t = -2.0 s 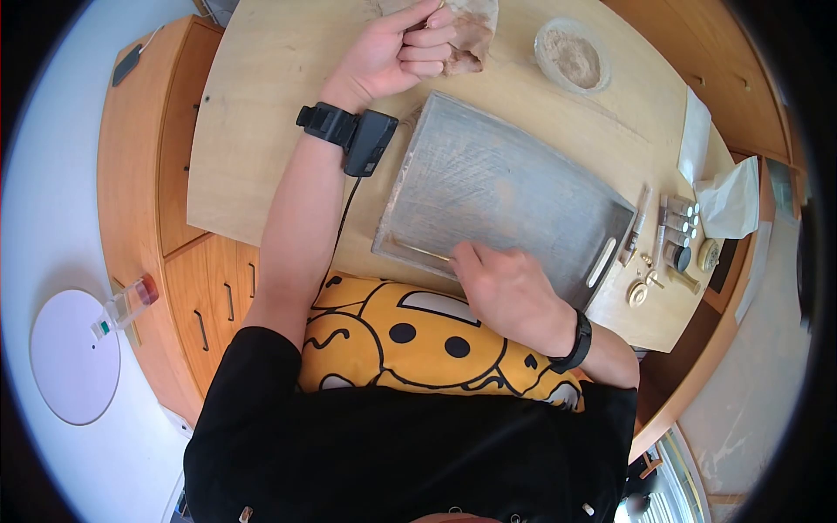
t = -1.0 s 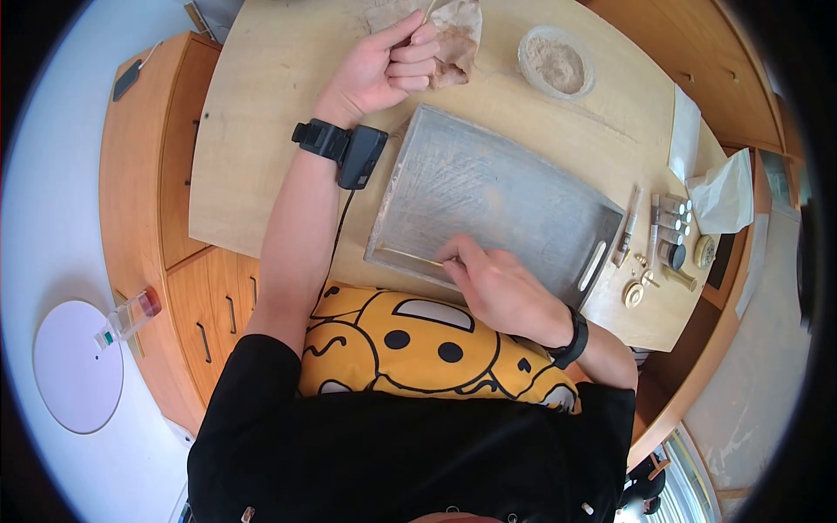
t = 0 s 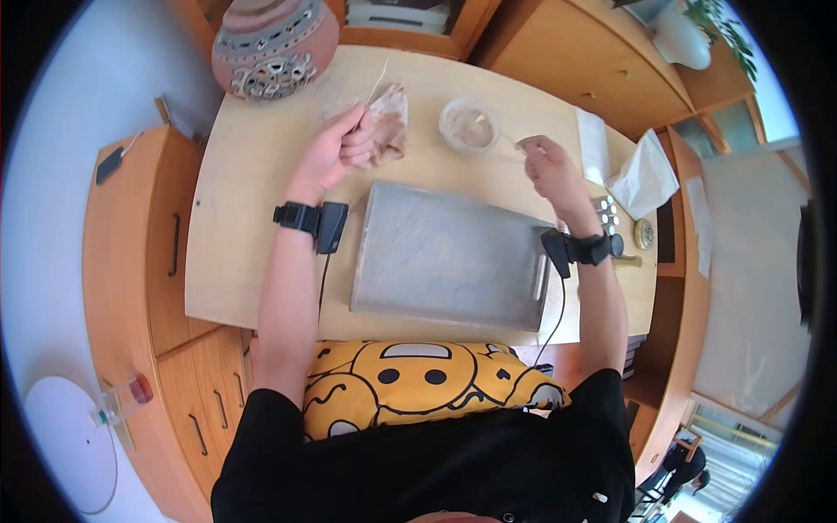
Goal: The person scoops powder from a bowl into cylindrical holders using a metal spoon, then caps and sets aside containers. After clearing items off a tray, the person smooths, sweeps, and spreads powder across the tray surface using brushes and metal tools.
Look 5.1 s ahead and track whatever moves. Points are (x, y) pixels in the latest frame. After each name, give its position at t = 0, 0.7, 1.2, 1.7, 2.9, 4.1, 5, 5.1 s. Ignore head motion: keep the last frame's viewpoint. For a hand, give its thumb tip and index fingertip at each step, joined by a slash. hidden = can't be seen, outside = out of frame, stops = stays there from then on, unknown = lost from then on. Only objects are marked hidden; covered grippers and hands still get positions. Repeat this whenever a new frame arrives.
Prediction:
brass spatula with a bent tip: (521, 145) (532, 192) (529, 193) (529, 193) (529, 193) (542, 184) (548, 235) (548, 235)
slim brass spoon: (374, 92) (380, 87) (440, 156) (461, 222) (551, 198) (542, 183) (551, 226) (551, 226)
brass-handled brush: hidden hidden hidden (378, 212) (337, 188) (335, 209) (386, 198) (388, 204)
left hand: (356, 106)/(360, 127) (370, 103)/(375, 121) (429, 167)/(418, 183) (423, 245)/(443, 194) (335, 192)/(327, 190) (346, 194)/(343, 201) (397, 211)/(392, 213) (396, 212)/(392, 213)
right hand: (525, 147)/(516, 153) (544, 201)/(546, 201) (519, 229)/(512, 207) (449, 256)/(447, 230) (565, 221)/(562, 218) (555, 204)/(559, 195) (565, 249)/(568, 243) (561, 237)/(563, 231)

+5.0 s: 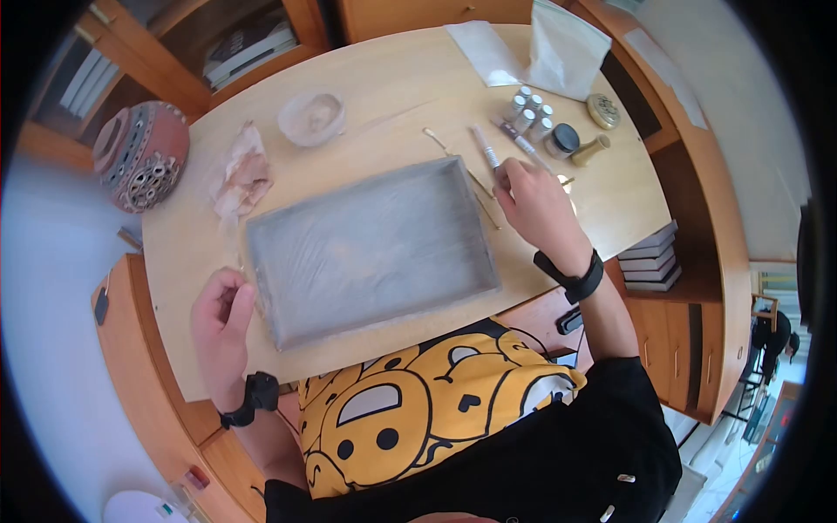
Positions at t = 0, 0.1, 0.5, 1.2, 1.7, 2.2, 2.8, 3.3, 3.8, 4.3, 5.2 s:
brass-handled brush: (246, 277) (250, 281) (247, 296) (260, 275) (258, 254) (301, 240) (284, 242) (279, 271) (290, 259) (271, 253) (263, 256)
left hand: (250, 289)/(248, 293) (248, 290)/(248, 293) (237, 287)/(242, 292) (255, 277)/(268, 276) (193, 298)/(253, 254) (267, 324)/(259, 254) (267, 324)/(281, 271) (272, 319)/(293, 276) (277, 317)/(289, 277) (284, 302)/(262, 304) (363, 332)/(339, 292)
right hand: (505, 192)/(505, 182) (491, 181)/(491, 172) (490, 186)/(494, 177) (344, 336)/(284, 338) (310, 289)/(290, 265) (336, 228)/(322, 230) (329, 224)/(324, 236) (316, 252)/(309, 260) (326, 231)/(326, 235) (320, 207)/(317, 220) (312, 225)/(310, 230)

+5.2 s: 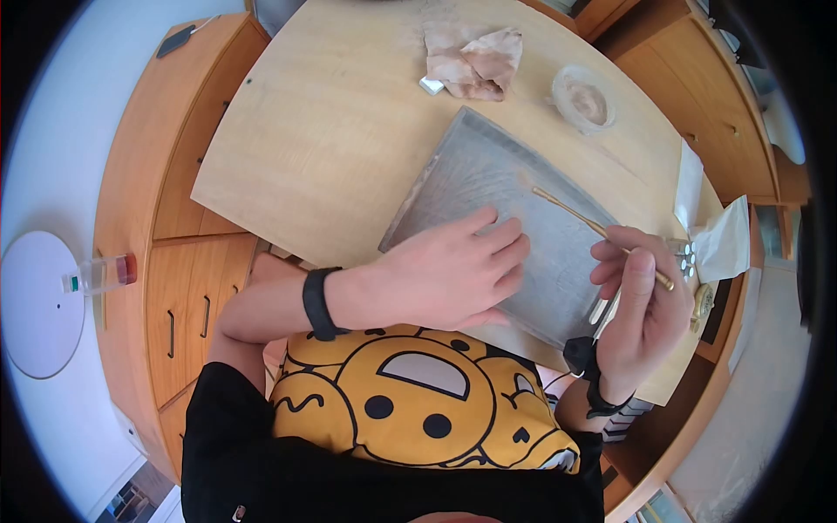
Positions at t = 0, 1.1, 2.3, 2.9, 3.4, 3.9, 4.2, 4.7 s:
brass-handled brush: (595, 228) (501, 173) (551, 167) (534, 155) (520, 231) (523, 191) (515, 228) (520, 204)
small thin stick: hidden (416, 69) (430, 68) (435, 69) (427, 66) (432, 67) stops
left hand: (494, 317)/(504, 265) (405, 53)/(432, 74) (418, 51)/(439, 71) stops
right hand: (632, 247)/(609, 236) (509, 186)/(495, 196) (568, 165)/(543, 177) (564, 154)/(546, 157) (558, 203)/(533, 216) (539, 195)/(534, 204) (539, 227)/(529, 233) (536, 191)/(520, 202)

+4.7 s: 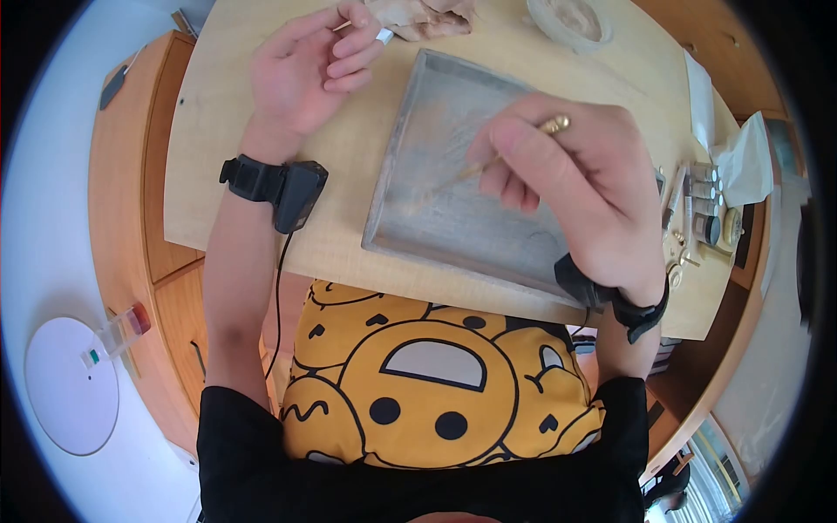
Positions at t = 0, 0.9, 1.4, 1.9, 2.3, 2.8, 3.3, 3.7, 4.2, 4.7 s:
brass-handled brush: (481, 166) (483, 163) (450, 172) (439, 214) (446, 206) (482, 118) (528, 104) (525, 154) (448, 197) (476, 165)
small thin stick: (341, 25) (351, 24) (353, 28) (360, 59) (368, 66) hidden hidden hidden hidden hidden
left hand: (319, 13)/(351, 27) (363, 33)/(369, 12) (359, 40)/(378, 20) (352, 46)/(396, 42) (353, 56)/(402, 53) (363, 64)/(409, 64) (363, 68)/(410, 68) (370, 66)/(413, 68) (370, 61)/(410, 60) (369, 59)/(411, 60)
right hand: (497, 145)/(484, 161) (506, 141)/(485, 167) (477, 153)/(461, 173) (475, 192)/(463, 211) (484, 194)/(483, 204) (501, 113)/(490, 127) (575, 84)/(551, 97) (567, 104)/(542, 116) (486, 165)/(462, 188) (499, 141)/(483, 161)

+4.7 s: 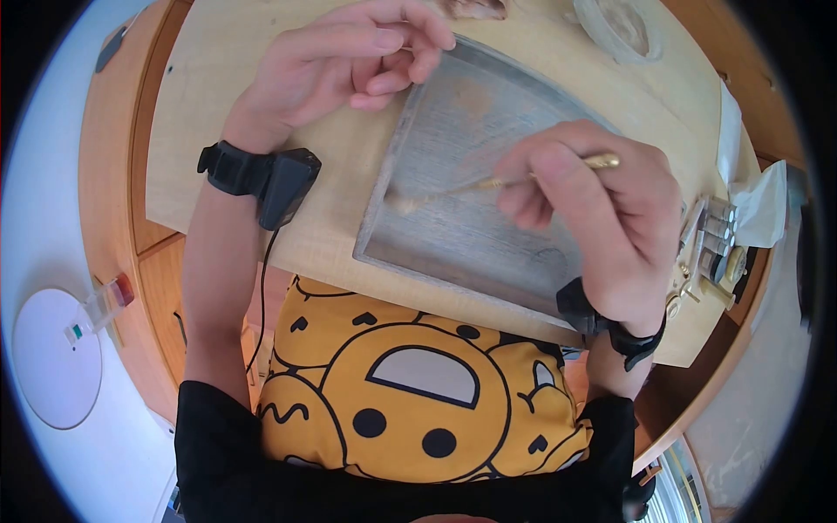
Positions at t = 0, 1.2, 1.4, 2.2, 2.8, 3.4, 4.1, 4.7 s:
brass-handled brush: (497, 182) (500, 163) (553, 123) (578, 98) (521, 128) (580, 104) (567, 158) (561, 189)
left hand: (384, 36)/(433, 41) (397, 31)/(449, 46) (397, 28)/(447, 45) (397, 28)/(450, 43) (397, 31)/(450, 43) (400, 37)/(448, 44) (394, 43)/(439, 55) (396, 49)/(438, 60)
right hand: (531, 160)/(504, 176) (548, 143)/(509, 146) (585, 105)/(557, 118) (624, 83)/(576, 89) (567, 94)/(517, 125) (644, 94)/(600, 97) (615, 135)/(577, 148) (608, 197)/(581, 196)

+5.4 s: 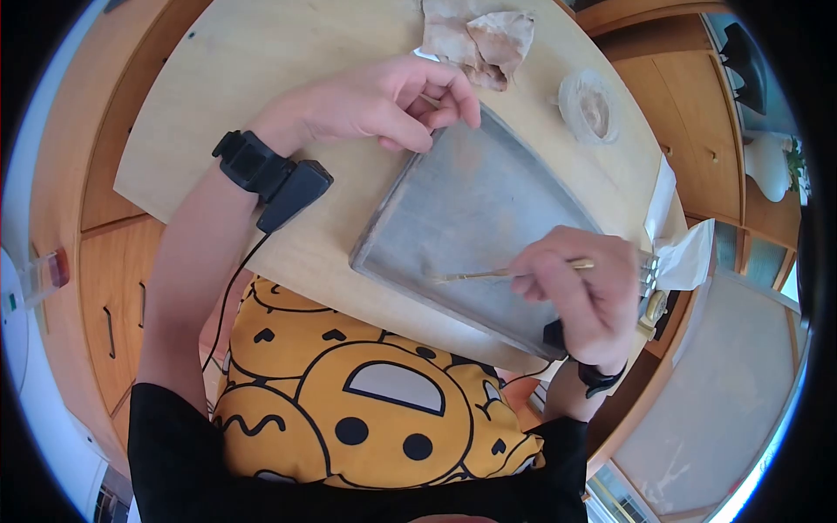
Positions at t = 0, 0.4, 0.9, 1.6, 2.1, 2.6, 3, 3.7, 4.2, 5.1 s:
brass-handled brush: (507, 272) (528, 278) (464, 272) (480, 259) (497, 218) (465, 238) (488, 256) (536, 284) (549, 270) (559, 287)
left hand: (425, 149)/(467, 133) (425, 149)/(463, 130) (440, 146)/(471, 127) (441, 141)/(470, 126) (429, 153)/(466, 129) (434, 154)/(472, 130) (435, 154)/(471, 127) (437, 154)/(470, 126) (440, 150)/(467, 126) (450, 147)/(471, 125)
right hand: (529, 270)/(523, 270) (541, 272)/(537, 270) (507, 270)/(494, 270) (509, 264)/(495, 273) (543, 188)/(511, 207) (510, 212)/(487, 230) (519, 236)/(492, 249) (572, 280)/(549, 287) (561, 289)/(554, 293) (596, 287)/(575, 292)

